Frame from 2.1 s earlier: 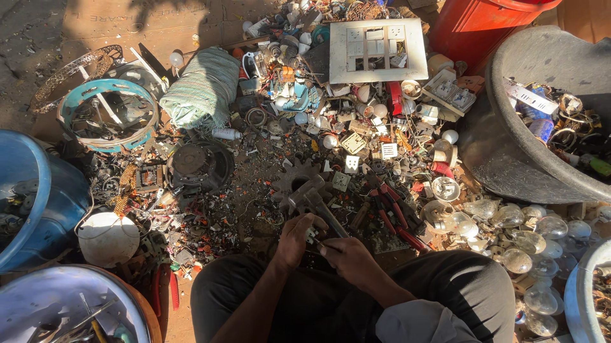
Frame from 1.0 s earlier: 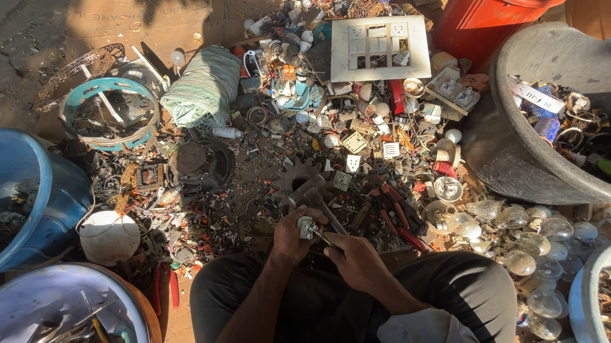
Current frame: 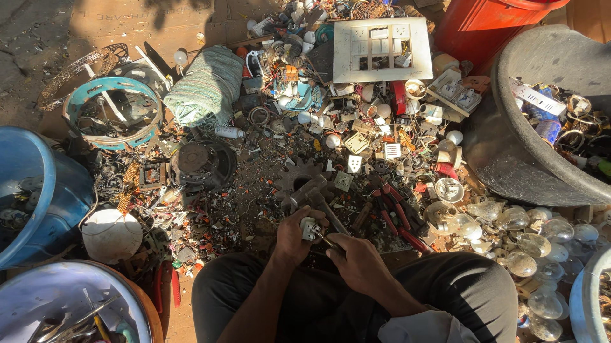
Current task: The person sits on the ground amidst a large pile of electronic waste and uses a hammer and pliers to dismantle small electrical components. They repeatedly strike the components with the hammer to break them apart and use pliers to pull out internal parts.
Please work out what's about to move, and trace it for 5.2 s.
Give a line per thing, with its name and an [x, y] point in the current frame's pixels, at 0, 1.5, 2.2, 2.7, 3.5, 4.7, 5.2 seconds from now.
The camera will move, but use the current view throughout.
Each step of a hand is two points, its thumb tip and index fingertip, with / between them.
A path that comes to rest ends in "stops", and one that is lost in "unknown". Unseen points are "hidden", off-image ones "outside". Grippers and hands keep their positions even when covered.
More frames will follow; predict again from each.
right hand: [327, 253]/[327, 240] [330, 253]/[328, 237] [327, 249]/[334, 240] [331, 247]/[339, 253] [326, 246]/[338, 239] [331, 241]/[335, 234] [330, 249]/[339, 240]

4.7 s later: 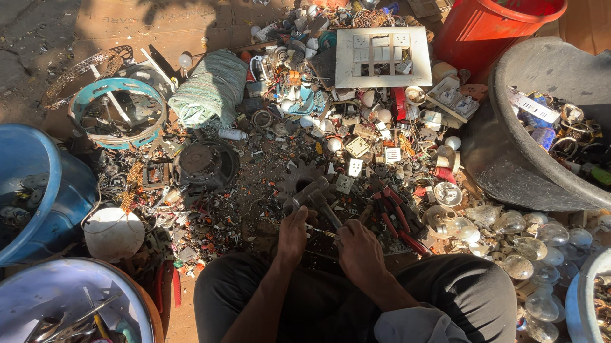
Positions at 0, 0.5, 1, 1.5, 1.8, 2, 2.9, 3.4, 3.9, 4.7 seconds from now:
small white electrical socket: [308, 229] [308, 229] [308, 228] [307, 228] [310, 230] [313, 235] [315, 240] [310, 227] [315, 228] [318, 231]
thin screwdriver: [329, 234] [329, 237] [329, 235] [329, 234] [331, 235] [342, 226] [369, 212] [475, 210] [451, 257] [339, 244]
left hand: [302, 208]/[315, 213] [302, 208]/[316, 213] [302, 208]/[316, 214] [302, 207]/[317, 214] [302, 207]/[319, 214] [307, 211]/[326, 219] [312, 214]/[328, 224] [301, 206]/[321, 208] [312, 208]/[328, 213] [312, 213]/[330, 219]
right hand: [334, 241]/[338, 234] [333, 248]/[342, 240] [333, 247]/[337, 233] [334, 246]/[340, 228] [343, 240]/[343, 231] [333, 233]/[334, 230] [351, 215]/[347, 216] [455, 218]/[447, 213] [460, 274]/[447, 261] [339, 256]/[340, 238]

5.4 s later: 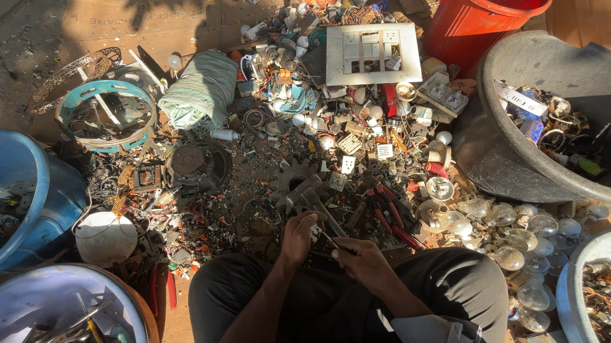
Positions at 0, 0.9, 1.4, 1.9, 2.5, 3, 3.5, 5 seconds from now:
thin screwdriver: [333, 243] [334, 244] [335, 244] [332, 243] [333, 245] [331, 245] [335, 246] [347, 235]
left hand: [312, 215]/[323, 218] [314, 219]/[324, 218] [314, 220]/[325, 219] [302, 214]/[321, 216] [300, 212]/[319, 213] [306, 215]/[323, 214] [313, 220]/[325, 217] [311, 213]/[314, 205]
right hand: [336, 254]/[335, 241] [334, 250]/[332, 240] [336, 251]/[333, 243] [332, 249]/[333, 235] [331, 253]/[330, 238] [329, 253]/[328, 237] [334, 253]/[331, 241] [338, 238]/[341, 238]

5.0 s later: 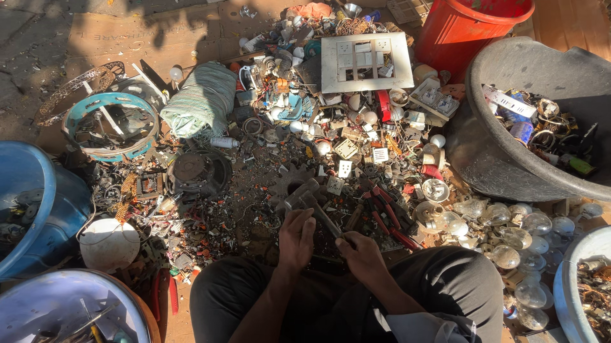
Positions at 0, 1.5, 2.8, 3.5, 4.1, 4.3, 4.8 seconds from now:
thin screwdriver: [344, 239] [323, 246] [327, 244] stops
left hand: [307, 218]/[311, 210] [295, 218]/[310, 222] stops
right hand: [335, 242]/[338, 242] [326, 254]/[323, 239] [329, 254]/[328, 241] [331, 252]/[342, 255] [330, 253]/[341, 247] stops

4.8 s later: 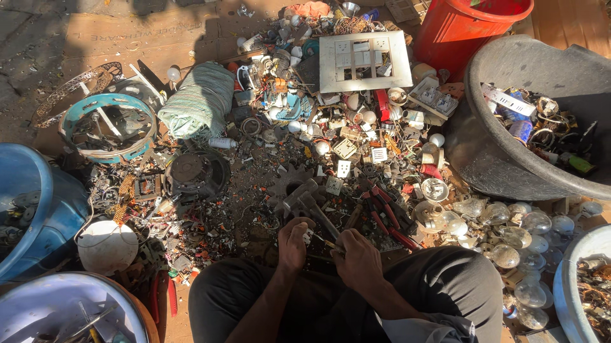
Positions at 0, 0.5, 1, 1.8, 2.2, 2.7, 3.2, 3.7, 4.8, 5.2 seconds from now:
small white electrical socket: [307, 235] [312, 236] [332, 240] [316, 237] [327, 242] [314, 240] [314, 242] [323, 240] [316, 236] [316, 237]
thin screwdriver: [330, 245] [337, 236] [349, 234] [347, 236] [350, 236] [352, 233] [335, 246] [345, 232] [334, 251] [334, 249]
left hand: [301, 223]/[312, 224] [306, 224]/[317, 224] [334, 245]/[338, 238] [308, 231]/[310, 227] [326, 241]/[328, 232] [307, 225]/[318, 228] [301, 218]/[323, 228] [314, 219]/[334, 219] [309, 213]/[331, 215] [311, 215]/[333, 219]
right hand: [332, 252]/[340, 245] [332, 241]/[333, 247] [338, 238]/[340, 245] [333, 239]/[331, 246] [336, 244]/[334, 244] [340, 244]/[337, 243] [321, 251]/[324, 243] [339, 236]/[334, 240] [335, 259]/[331, 245] [336, 254]/[328, 256]

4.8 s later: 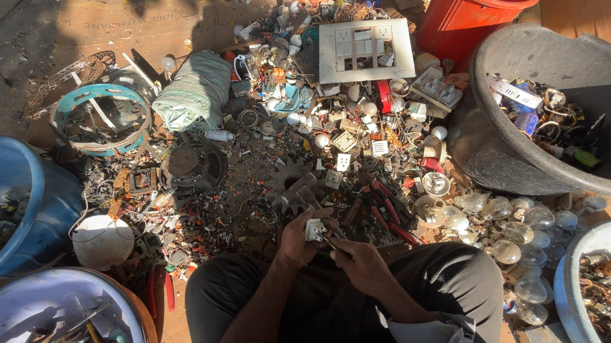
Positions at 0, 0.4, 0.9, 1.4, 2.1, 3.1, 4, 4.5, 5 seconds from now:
left hand: [308, 208]/[331, 210] [310, 210]/[332, 213] [316, 220]/[332, 216] [315, 222]/[332, 221] [313, 221]/[332, 226] [310, 218]/[328, 223] [310, 215]/[329, 219] [310, 214]/[326, 219] [307, 214]/[323, 219]
right hand: [334, 255]/[330, 240] [335, 250]/[327, 251] [331, 255]/[328, 250] [327, 257]/[328, 254] [328, 255]/[330, 266] [326, 254]/[333, 248] [329, 251]/[340, 249] [329, 247]/[337, 241] [331, 246]/[337, 236]

